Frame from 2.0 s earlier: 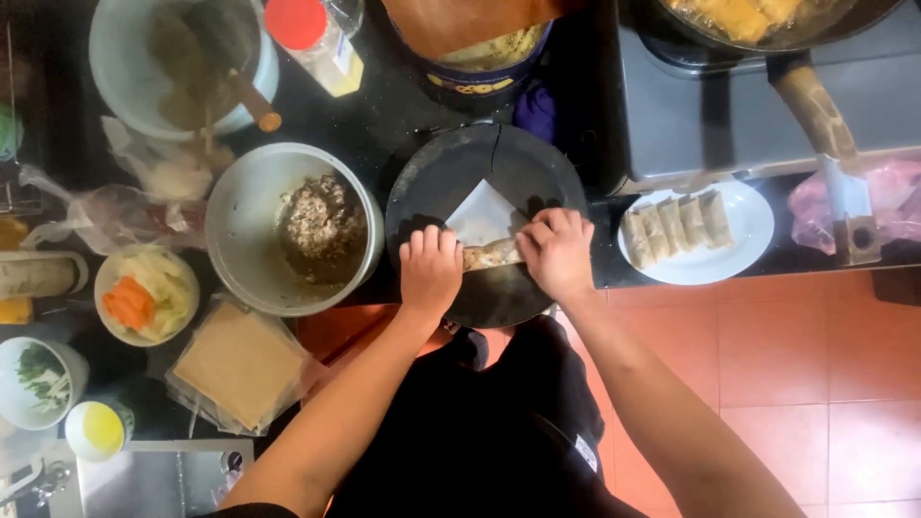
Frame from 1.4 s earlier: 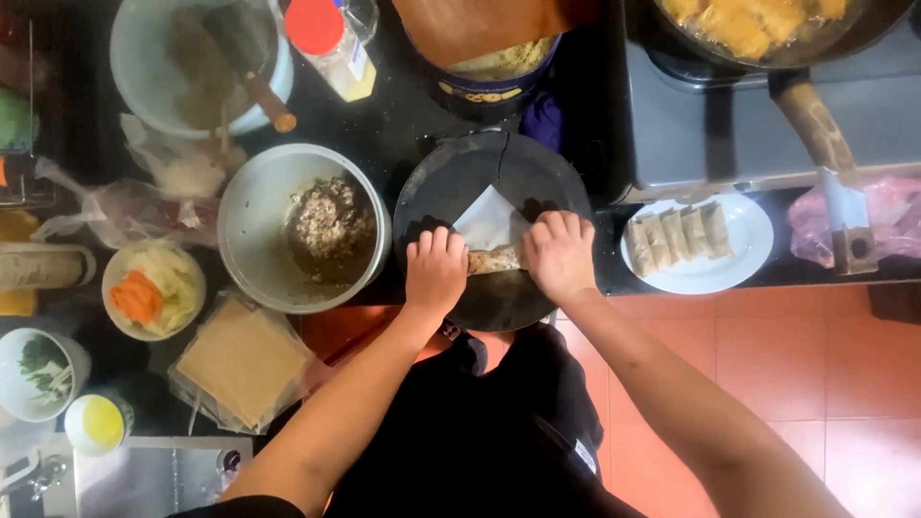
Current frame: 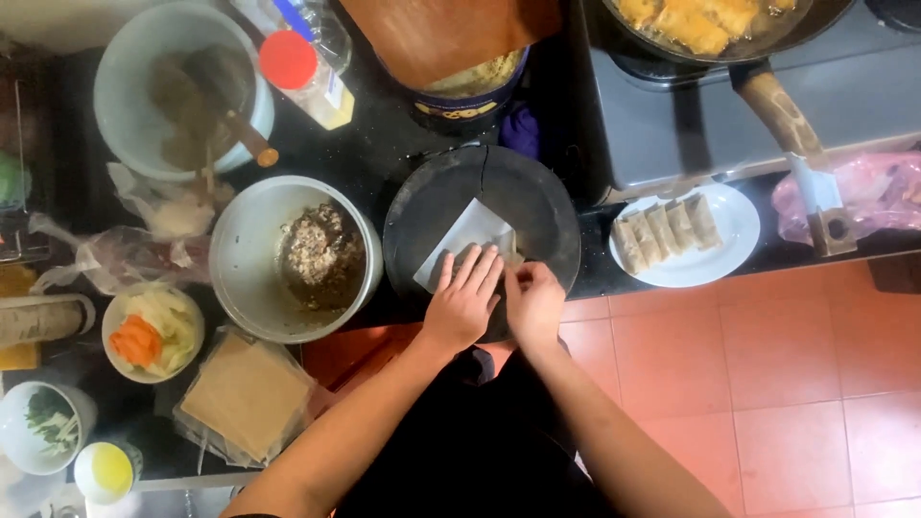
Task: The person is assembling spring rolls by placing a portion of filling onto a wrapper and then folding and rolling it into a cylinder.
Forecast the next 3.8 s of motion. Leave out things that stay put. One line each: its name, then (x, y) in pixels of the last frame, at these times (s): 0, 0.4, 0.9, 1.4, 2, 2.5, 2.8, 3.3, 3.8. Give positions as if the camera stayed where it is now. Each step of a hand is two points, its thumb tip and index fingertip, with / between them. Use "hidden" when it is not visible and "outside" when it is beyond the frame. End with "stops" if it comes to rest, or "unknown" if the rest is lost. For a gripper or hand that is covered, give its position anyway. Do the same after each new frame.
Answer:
rice paper spring roll: (482, 262) (478, 260) (483, 262) (478, 266) (464, 274) (476, 265) stops
left hand: (498, 294)/(499, 259) (488, 284)/(489, 253) (497, 286)/(489, 263) (471, 265)/(470, 256) (447, 276)/(444, 294) (477, 281)/(471, 279) (484, 285)/(473, 278) (480, 288)/(475, 285) (473, 276)/(467, 276)
right hand: (508, 272)/(518, 269) (504, 279)/(497, 269) (498, 278)/(502, 279) (495, 274)/(496, 271) (489, 280)/(487, 274) (492, 281)/(494, 277) (491, 282)/(494, 276) (491, 282)/(486, 268) (487, 273)/(489, 272)

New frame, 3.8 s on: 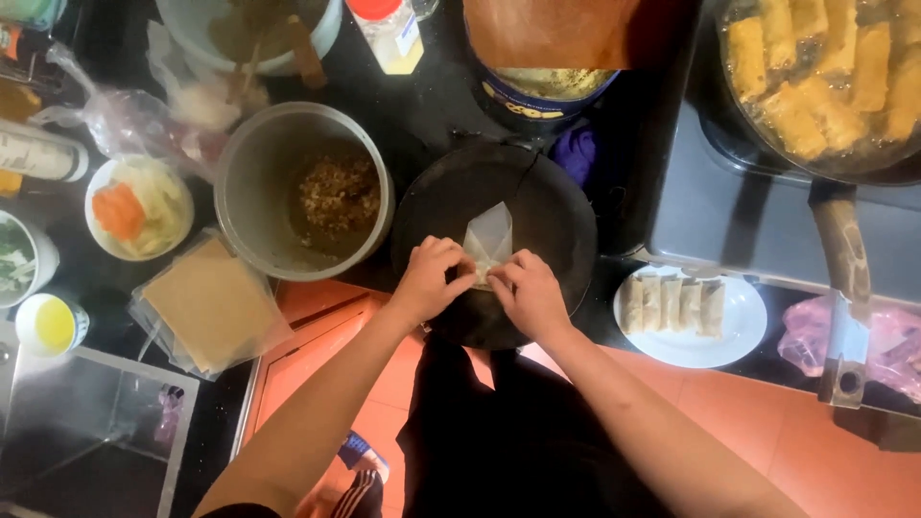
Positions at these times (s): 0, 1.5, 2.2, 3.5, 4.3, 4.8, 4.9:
rice paper spring roll: (485, 270) (485, 256) (484, 253) (483, 223) (550, 304) (656, 364) (671, 372)
left hand: (476, 277)/(470, 274) (479, 262)/(472, 252) (474, 265)/(475, 248) (483, 230)/(477, 213) (539, 298)/(549, 287) (654, 351)/(656, 347) (677, 368)/(673, 359)
right hand: (491, 279)/(492, 278) (502, 259)/(502, 253) (505, 264)/(499, 248) (498, 235)/(503, 216) (537, 291)/(552, 302) (665, 377)/(661, 339) (678, 378)/(676, 355)

